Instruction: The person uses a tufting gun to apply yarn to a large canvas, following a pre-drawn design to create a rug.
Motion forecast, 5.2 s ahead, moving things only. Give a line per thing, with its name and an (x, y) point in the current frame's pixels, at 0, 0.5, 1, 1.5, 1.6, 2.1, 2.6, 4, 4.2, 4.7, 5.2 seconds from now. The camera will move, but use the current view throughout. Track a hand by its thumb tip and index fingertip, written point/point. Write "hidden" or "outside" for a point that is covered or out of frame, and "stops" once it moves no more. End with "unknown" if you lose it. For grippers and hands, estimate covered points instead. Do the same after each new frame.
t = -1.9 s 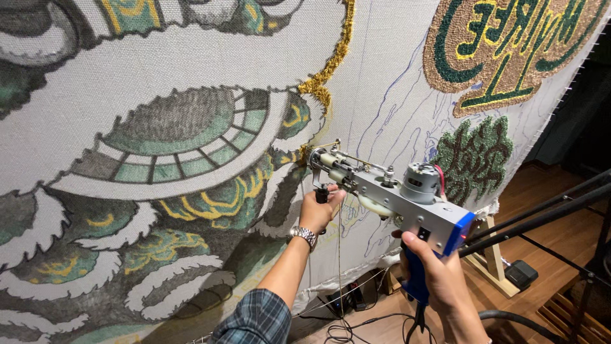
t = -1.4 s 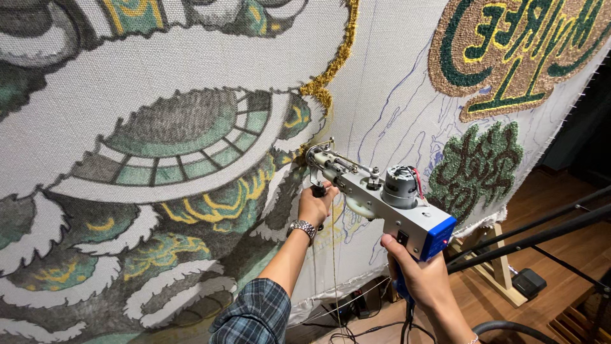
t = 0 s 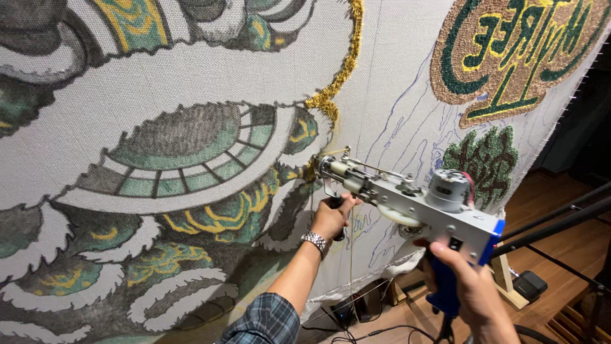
silver and blue tufting gun: (430, 212) (470, 223) (448, 225) (442, 223) (440, 222) (403, 211) (392, 208) (466, 230) (459, 231) (445, 230) (436, 222)
yellow yarn strand: (351, 253) (374, 263) (357, 265) (356, 264) (355, 264) (348, 257) (341, 253) (374, 264) (366, 267) (361, 267) (357, 263)
left hand: (354, 201)/(356, 202) (377, 205)/(377, 209) (363, 214)/(365, 221) (360, 212)/(361, 213) (359, 210)/(359, 211) (344, 201)/(338, 200) (340, 191)/(336, 195) (372, 208)/(371, 214) (369, 211)/(370, 215) (366, 217)/(365, 222) (362, 211)/(354, 209)
right hand: (436, 247)/(429, 252) (482, 264)/(456, 264) (461, 263)/(448, 269) (453, 257)/(442, 267) (450, 256)/(436, 265) (401, 247)/(402, 254) (388, 239)/(386, 247) (473, 270)/(460, 268) (467, 270)/(454, 270) (454, 268)/(447, 271) (443, 259)/(436, 264)

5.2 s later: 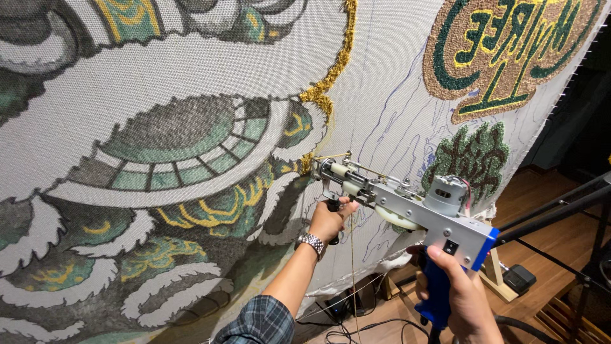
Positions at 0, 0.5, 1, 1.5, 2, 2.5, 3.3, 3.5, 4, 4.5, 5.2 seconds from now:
silver and blue tufting gun: (430, 215) (389, 201) (393, 196) (391, 195) (397, 195) (438, 211) (453, 222) (450, 221) (445, 218) (407, 204) (395, 197)
yellow yarn strand: (352, 256) (342, 247) (339, 242) (339, 241) (340, 240) (368, 250) (367, 259) (359, 261) (357, 264) (344, 252) (339, 241)
left hand: (357, 205)/(350, 203) (340, 190)/(333, 189) (340, 184)/(333, 186) (339, 181)/(333, 184) (340, 182)/(335, 183) (361, 197)/(349, 194) (368, 207)/(369, 208) (365, 209)/(368, 211) (362, 211)/(364, 213) (347, 193)/(344, 197) (339, 182)/(333, 193)
right hand: (435, 250)/(428, 256) (387, 234)/(386, 239) (389, 225)/(386, 236) (388, 225)/(385, 236) (391, 225)/(388, 234) (443, 248)/(429, 248) (460, 256)/(443, 255) (456, 254)/(448, 257) (449, 250)/(444, 248) (406, 235)/(401, 238) (388, 225)/(384, 235)

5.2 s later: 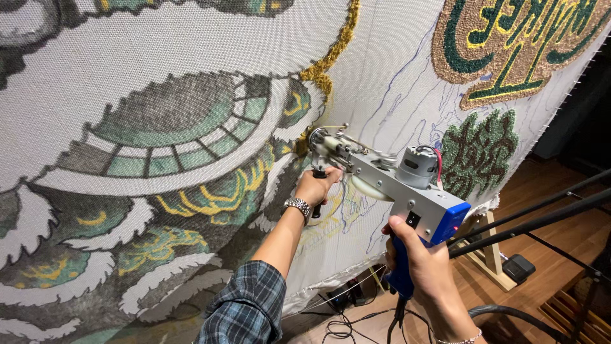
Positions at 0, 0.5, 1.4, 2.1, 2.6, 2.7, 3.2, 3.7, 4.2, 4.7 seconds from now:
silver and blue tufting gun: (401, 189) (413, 191) (549, 211) (399, 183) (358, 208) (352, 209) (353, 216) (405, 204) (438, 211) (478, 215)
yellow yarn strand: (339, 234) (343, 233) (399, 251) (431, 266) (491, 129) (521, 59) (465, 181) (320, 264) (335, 269) (364, 266)
left hand: (341, 173)/(334, 184) (346, 177)/(342, 171) (410, 189)/(416, 202) (296, 197)/(301, 196) (274, 226)/(279, 229) (268, 228)/(274, 232) (267, 231)/(273, 239) (309, 215)/(314, 219) (345, 215)/(345, 222) (380, 198)/(371, 207)
right hand: (395, 221)/(390, 230) (407, 224)/(399, 228) (424, 252)/(408, 231) (594, 263)/(582, 270) unknown

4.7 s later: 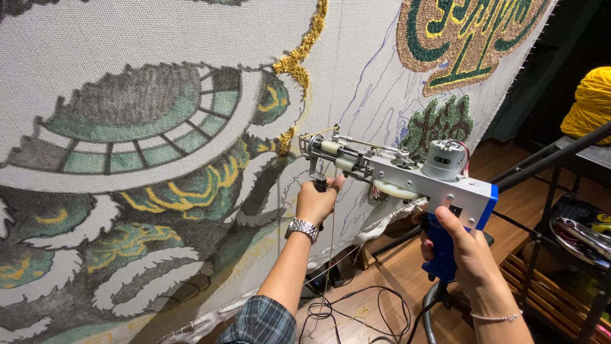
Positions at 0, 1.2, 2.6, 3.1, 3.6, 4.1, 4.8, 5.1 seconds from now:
silver and blue tufting gun: (428, 185) (410, 180) (365, 168) (374, 169) (421, 179) (423, 187) (412, 183) (397, 178)
yellow yarn strand: (331, 244) (323, 238) (316, 217) (315, 217) (324, 227) (332, 234) (323, 234) (319, 232)
left hand: (343, 178)/(335, 188) (333, 174)/(326, 185) (303, 153)/(298, 171) (309, 155)/(306, 164) (338, 170)/(341, 173) (340, 180)/(341, 184) (336, 180)/(333, 185) (330, 172)/(326, 180)
right hand: (441, 210)/(427, 224) (420, 202)/(414, 215) (355, 194)/(351, 207) (365, 197)/(356, 207) (426, 214)/(410, 217) (429, 222)/(416, 226) (418, 215)/(409, 221) (397, 210)/(390, 218)

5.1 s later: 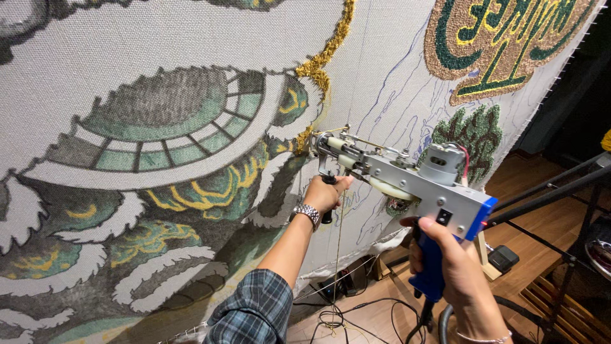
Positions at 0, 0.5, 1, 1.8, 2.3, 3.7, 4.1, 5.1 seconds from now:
silver and blue tufting gun: (424, 189) (395, 184) (400, 176) (405, 172) (455, 195) (440, 194) (408, 182) (398, 172)
yellow yarn strand: (338, 239) (326, 231) (331, 223) (334, 222) (346, 235) (341, 241) (331, 235) (331, 224)
left hand: (353, 179)/(348, 186) (333, 170)/(331, 172) (334, 163)/(332, 167) (340, 160)/(336, 159) (361, 174)/(363, 179) (358, 188)/(352, 193) (342, 176)/(333, 174) (328, 162)/(326, 160)
right hand: (425, 223)/(416, 230) (388, 213)/(384, 223) (391, 206)/(385, 217) (398, 204)/(390, 214) (457, 233)/(440, 234) (445, 230)/(437, 236) (405, 214)/(404, 222) (391, 202)/(384, 213)

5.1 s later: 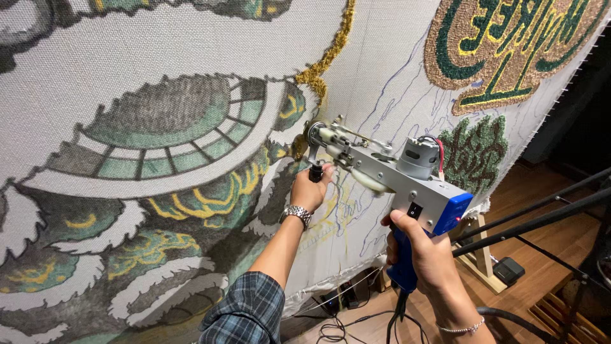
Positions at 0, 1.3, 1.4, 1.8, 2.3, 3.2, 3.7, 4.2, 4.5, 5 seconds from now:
silver and blue tufting gun: (403, 183) (475, 210) (475, 210) (456, 211) (454, 209) (403, 186) (409, 178) (412, 176) (428, 183) (475, 205)
yellow yarn strand: (334, 234) (359, 253) (359, 254) (349, 255) (351, 254) (329, 239) (337, 231) (338, 231) (361, 232) (377, 244)
left hand: (331, 171)/(329, 168) (372, 190)/(369, 195) (372, 193)/(368, 198) (365, 199)/(361, 204) (363, 200)/(358, 202) (339, 180)/(334, 180) (343, 171)/(337, 172) (345, 169)/(338, 172) (355, 173)/(346, 165) (378, 186)/(377, 189)
right hand: (397, 215)/(390, 226) (479, 249)/(463, 255) (480, 252)/(464, 257) (464, 251)/(450, 255) (460, 246)/(444, 248) (397, 216)/(391, 228) (403, 209)/(398, 218) (406, 209)/(399, 221) (426, 218)/(420, 228) (480, 243)/(456, 242)

